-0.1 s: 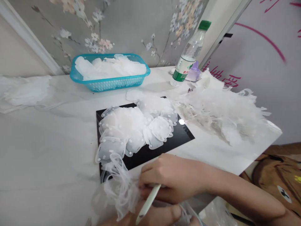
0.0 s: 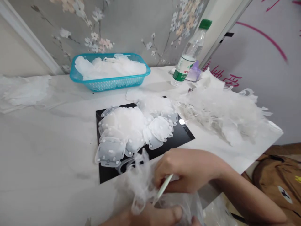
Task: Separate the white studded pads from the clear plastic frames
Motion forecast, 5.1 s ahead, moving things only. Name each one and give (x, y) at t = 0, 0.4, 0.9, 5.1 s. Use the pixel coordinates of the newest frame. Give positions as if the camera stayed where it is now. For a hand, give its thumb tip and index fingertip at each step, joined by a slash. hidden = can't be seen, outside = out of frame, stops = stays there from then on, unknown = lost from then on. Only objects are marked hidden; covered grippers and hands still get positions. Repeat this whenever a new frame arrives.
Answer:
pale green craft knife: (163, 188) (186, 154) (275, 92) (172, 124)
bunch of clear plastic frame scraps: (143, 182) (176, 177) (246, 91) hidden
right hand: (166, 192)/(165, 196) (195, 197)/(169, 168) (237, 90)/(251, 79) (163, 131)/(166, 113)

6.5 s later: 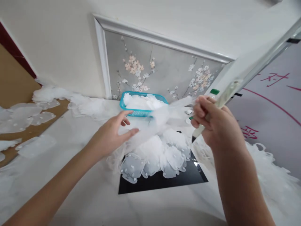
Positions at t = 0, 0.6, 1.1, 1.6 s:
pale green craft knife: (218, 107) (255, 113) (243, 112) (197, 118)
bundle of translucent plastic sheets: (155, 124) (169, 127) (156, 126) (77, 142)
left hand: (136, 131)/(133, 117) (151, 152)/(154, 149) (122, 115)/(120, 106) (87, 105)/(87, 114)
right hand: (198, 98)/(200, 105) (240, 91)/(237, 99) (208, 108)/(200, 115) (183, 121)/(189, 131)

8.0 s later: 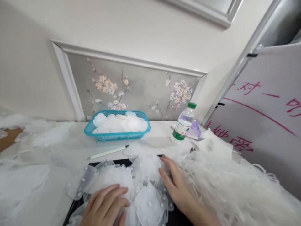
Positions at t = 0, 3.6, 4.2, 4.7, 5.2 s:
right hand: (164, 169)/(162, 160) (179, 153)/(179, 131) (149, 174)/(148, 179) (135, 182)/(136, 187) (141, 176)/(142, 180)

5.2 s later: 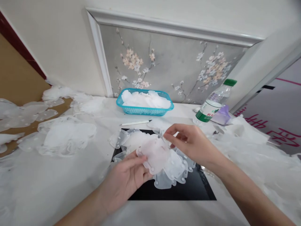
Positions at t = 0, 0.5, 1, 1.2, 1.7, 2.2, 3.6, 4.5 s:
stack of white studded pads: (153, 154) (152, 156) (151, 156) (151, 156) (150, 157) (152, 157) (153, 157) (148, 159)
white studded pad: hidden hidden (170, 136) (170, 133) (158, 149) (157, 148) hidden hidden
white studded pad: hidden hidden hidden hidden hidden hidden (173, 137) (149, 158)
left hand: (148, 155)/(153, 140) (141, 150)/(152, 144) (138, 149)/(152, 144) (138, 149)/(152, 145) (139, 149)/(153, 145) (146, 152)/(154, 149) (148, 155)/(153, 150) (141, 151)/(151, 149)
right hand: (167, 136)/(167, 139) (181, 141)/(178, 141) (182, 135)/(179, 136) (177, 131)/(177, 132) (166, 149)/(167, 151) (165, 142)/(164, 141) (178, 132)/(180, 137) (163, 160)/(160, 167)

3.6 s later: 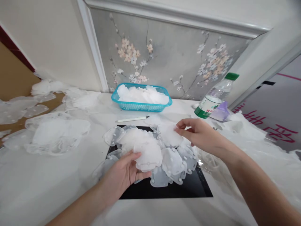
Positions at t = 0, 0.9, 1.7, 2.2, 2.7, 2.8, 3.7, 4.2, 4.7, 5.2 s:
white studded pad: (170, 134) (144, 157) hidden hidden hidden hidden hidden hidden hidden hidden
white studded pad: hidden hidden hidden hidden (176, 137) (178, 135) (145, 156) hidden hidden hidden
left hand: (143, 153)/(149, 147) (136, 149)/(147, 147) (136, 145)/(145, 141) (137, 145)/(146, 141) (136, 146)/(145, 143) (136, 145)/(145, 143) (141, 150)/(149, 150) (147, 161)/(147, 154) (144, 164)/(146, 156) (143, 165)/(145, 159)
right hand: (176, 129)/(177, 134) (159, 159)/(155, 166) (188, 147)/(181, 137) (191, 140)/(183, 132) (192, 134)/(190, 135) (191, 131)/(190, 131) (159, 165)/(155, 170) (171, 140)/(173, 133) (177, 140)/(176, 132) (173, 135)/(173, 135)

